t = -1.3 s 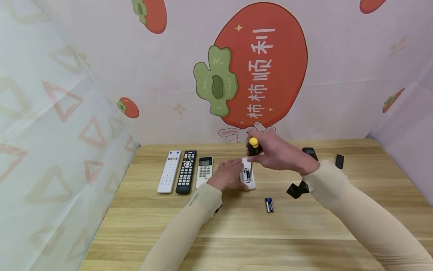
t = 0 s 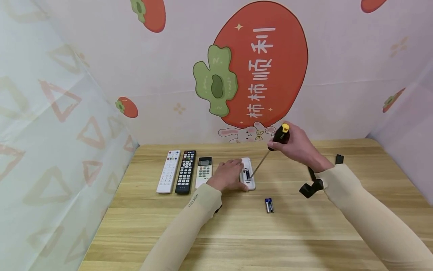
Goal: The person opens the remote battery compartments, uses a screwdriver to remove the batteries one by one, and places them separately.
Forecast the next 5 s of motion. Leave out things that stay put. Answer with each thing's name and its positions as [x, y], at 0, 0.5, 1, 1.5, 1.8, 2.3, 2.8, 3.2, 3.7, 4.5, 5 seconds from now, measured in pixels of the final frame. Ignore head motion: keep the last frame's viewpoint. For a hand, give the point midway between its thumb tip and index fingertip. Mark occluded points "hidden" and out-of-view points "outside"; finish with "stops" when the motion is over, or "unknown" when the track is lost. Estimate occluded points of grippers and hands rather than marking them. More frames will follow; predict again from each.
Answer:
black and yellow screwdriver: [273, 145] [274, 155] [269, 170] [266, 187] [265, 195] [264, 200] [267, 195] [269, 192] [271, 189] [274, 188] [276, 187]
right hand: [269, 141] [270, 154] [264, 174] [261, 193] [261, 200] [262, 206] [264, 201] [265, 199] [266, 196] [268, 193] [271, 191]

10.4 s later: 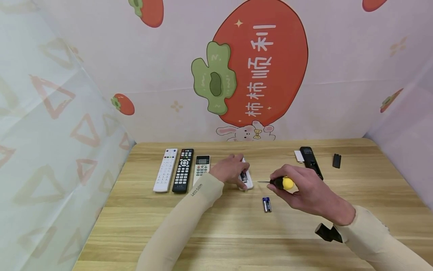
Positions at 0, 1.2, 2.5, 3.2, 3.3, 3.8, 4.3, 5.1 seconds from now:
black and yellow screwdriver: [275, 182] [270, 180] [281, 169] [286, 166] [287, 168] [294, 185] [296, 188] [294, 191]
black battery: [242, 176] hidden [257, 207] [259, 204] stops
left hand: [244, 182] [224, 187] [251, 201] [248, 188] [243, 178] [230, 166] [232, 163] [244, 173]
right hand: [269, 187] [265, 185] [274, 171] [275, 166] [274, 169] [279, 181] [282, 187] [279, 190]

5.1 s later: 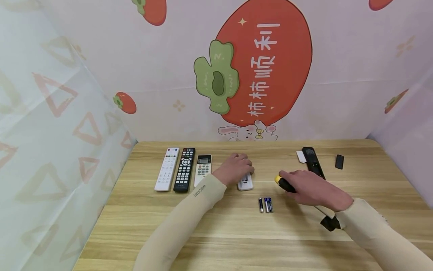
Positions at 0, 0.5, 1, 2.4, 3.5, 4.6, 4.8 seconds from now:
black and yellow screwdriver: [296, 192] [296, 193] [296, 194] [298, 194] [316, 189] [321, 190] [321, 191]
white remote with open battery compartment: [244, 174] [245, 175] [250, 169] [279, 167] [282, 167] [287, 164] [290, 163]
left hand: [246, 173] [241, 174] [243, 174] [273, 170] [266, 167] [281, 167] [283, 167]
right hand: [281, 190] [282, 192] [282, 192] [283, 192] [300, 185] [306, 187] [305, 187]

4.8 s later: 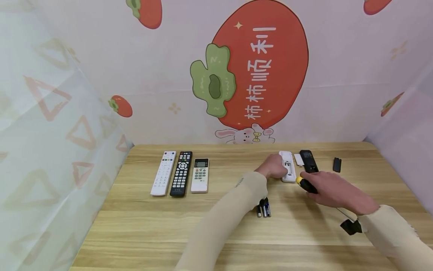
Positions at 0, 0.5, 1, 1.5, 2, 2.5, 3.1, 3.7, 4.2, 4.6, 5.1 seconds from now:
black and yellow screwdriver: [319, 194] [317, 194] [316, 193] [315, 194] [310, 195] [307, 197] [310, 202] [315, 206] stops
left hand: [281, 170] [284, 167] [285, 163] [227, 159] [201, 165] [200, 167] [198, 170] [200, 170] [202, 173] [199, 174] [199, 170]
right hand: [303, 191] [299, 189] [298, 189] [296, 188] [290, 189] [288, 192] [294, 201] [291, 197] [265, 185] [243, 180] [237, 182]

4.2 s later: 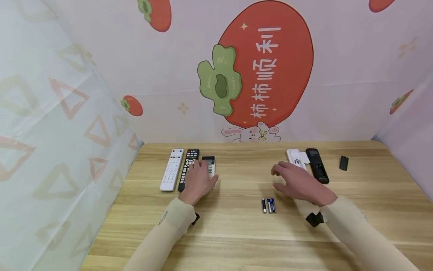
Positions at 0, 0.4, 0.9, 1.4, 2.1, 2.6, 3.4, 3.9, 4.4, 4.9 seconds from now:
white remote with display screen: [208, 172] [208, 172] [207, 173] [208, 172] [208, 173] [210, 172] [238, 178] [249, 180] [255, 182] [253, 180]
left hand: [208, 170] [205, 171] [205, 167] [205, 167] [204, 168] [208, 167] [237, 177] [248, 181] [253, 183] [241, 181]
right hand: [270, 182] [248, 177] [242, 179] [245, 181] [246, 181] [247, 181] [255, 178] [260, 180] [262, 182] [260, 184]

